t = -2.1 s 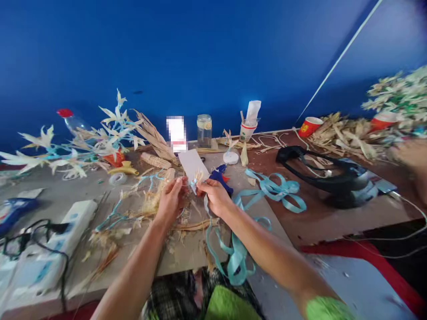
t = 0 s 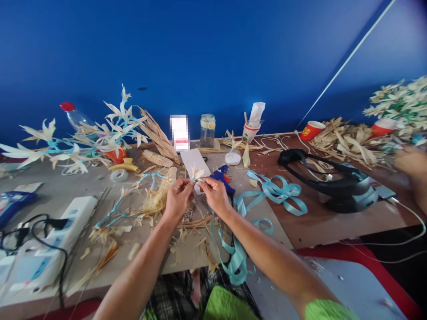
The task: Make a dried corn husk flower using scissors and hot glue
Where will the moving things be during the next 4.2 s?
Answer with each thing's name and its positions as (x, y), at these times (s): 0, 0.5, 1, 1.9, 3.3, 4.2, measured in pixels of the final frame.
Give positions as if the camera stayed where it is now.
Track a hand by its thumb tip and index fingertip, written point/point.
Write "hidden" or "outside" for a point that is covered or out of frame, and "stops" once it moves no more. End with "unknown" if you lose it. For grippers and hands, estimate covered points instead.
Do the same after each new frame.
left hand: (195, 183)/(193, 186) (193, 183)/(189, 189) (192, 185)/(187, 191) (194, 184)/(191, 190) (197, 188)/(195, 186) (198, 192)/(195, 192)
right hand: (198, 182)/(197, 188) (200, 179)/(200, 184) (199, 185)/(201, 186) (196, 185)/(196, 188) (195, 186)/(197, 191) (198, 193)/(196, 198)

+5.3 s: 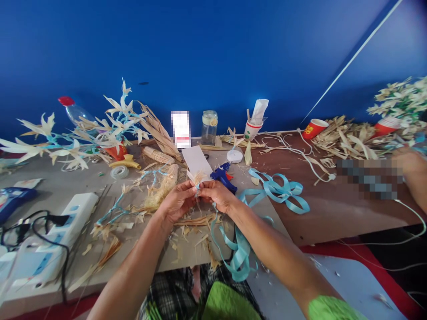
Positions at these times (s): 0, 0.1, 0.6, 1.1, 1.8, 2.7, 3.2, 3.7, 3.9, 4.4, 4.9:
left hand: (200, 189)/(199, 186) (200, 190)/(199, 187) (196, 185)/(193, 185) (200, 189)/(197, 185) (199, 185)/(198, 182) (197, 186)/(197, 182) (199, 188)/(195, 190) (197, 186)/(190, 190) (198, 188)/(189, 188) (200, 190)/(192, 190) (196, 190)/(191, 191)
right hand: (196, 193)/(201, 194) (194, 192)/(200, 194) (199, 190)/(196, 193) (199, 190)/(195, 192) (198, 189)/(196, 192) (199, 190)/(198, 191) (193, 193)/(198, 193) (208, 178)/(205, 183) (207, 173)/(201, 182) (196, 190)/(202, 195) (195, 195)/(199, 196)

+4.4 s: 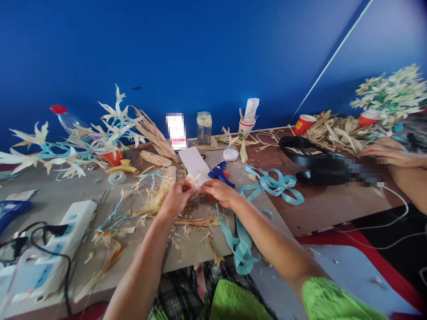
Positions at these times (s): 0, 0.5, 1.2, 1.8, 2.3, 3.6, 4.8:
right hand: (195, 189)/(201, 194) (195, 195)/(199, 195) (200, 197)/(201, 192) (200, 197)/(203, 193) (197, 189)/(197, 191) (198, 184)/(200, 186) (201, 176)/(199, 184)

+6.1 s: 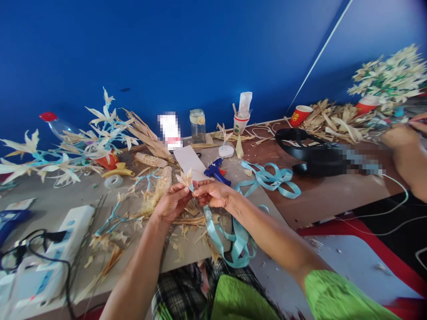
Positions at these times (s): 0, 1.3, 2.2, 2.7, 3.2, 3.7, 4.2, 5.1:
small corn husk flower on a wire stem: (187, 181) (187, 180) (186, 180) (184, 181) (184, 180) (183, 179) (181, 179) (177, 178)
dark blue hot glue gun: (216, 172) (216, 172) (216, 172) (216, 172) (216, 172) (216, 172) (215, 170) (212, 160)
left hand: (190, 190)/(186, 191) (191, 184)/(189, 187) (190, 183)/(193, 182) (191, 183)/(189, 186) (192, 184)/(186, 191) (192, 184)/(184, 191) stops
right hand: (194, 196)/(198, 190) (190, 193)/(192, 195) (190, 191)/(193, 192) (192, 185)/(193, 189) (194, 186)/(192, 185) (198, 183)/(196, 182) (212, 177)/(219, 166) (212, 168)/(212, 164)

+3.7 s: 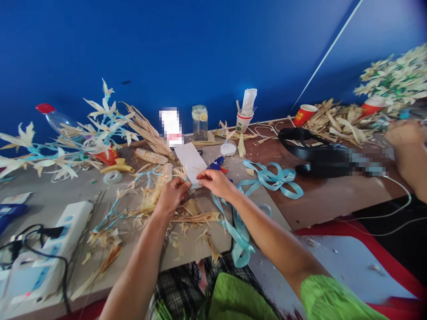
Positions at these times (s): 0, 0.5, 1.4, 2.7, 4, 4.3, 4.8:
small corn husk flower on a wire stem: (183, 176) (181, 176) (177, 176) (185, 176) (188, 180) (189, 181) (195, 183)
dark blue hot glue gun: (217, 165) (216, 168) (215, 158) (210, 172) (216, 170) (220, 169) (225, 165)
left hand: (193, 182)/(184, 189) (191, 182)/(184, 188) (188, 182)/(181, 189) (183, 182)/(184, 183) (183, 183)/(185, 188) (186, 183)/(186, 189) (190, 186)/(191, 193)
right hand: (199, 181)/(197, 180) (212, 175)/(220, 164) (214, 166)/(213, 162) (196, 180)/(201, 178) (200, 173)/(204, 173) (199, 177)/(204, 176) (204, 171)/(208, 171)

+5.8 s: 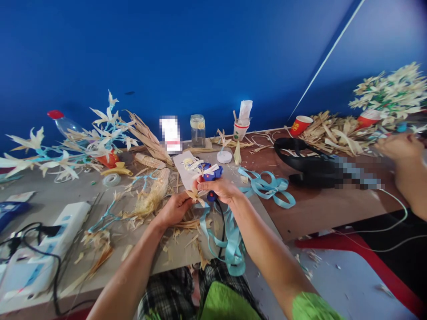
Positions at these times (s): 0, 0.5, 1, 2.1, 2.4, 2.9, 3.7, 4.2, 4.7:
small corn husk flower on a wire stem: (195, 196) (199, 200) (198, 198) (167, 174) stops
dark blue hot glue gun: (209, 173) (209, 177) (209, 175) (202, 184) (201, 185) (200, 185) (202, 183) (205, 176) (204, 171)
left hand: (195, 200)/(196, 204) (198, 204)/(197, 210) (197, 202)/(197, 206) (173, 181)/(170, 187) (172, 181)/(171, 187) (171, 182)/(173, 188) (170, 182)/(171, 187) (170, 181)/(172, 185) (173, 181)/(174, 185)
right hand: (197, 186)/(201, 183) (197, 192)/(201, 188) (196, 189)/(201, 184) (192, 195)/(197, 198) (191, 195)/(198, 198) (190, 195)/(199, 200) (189, 193)/(201, 198) (197, 183)/(203, 183) (194, 181)/(195, 176)

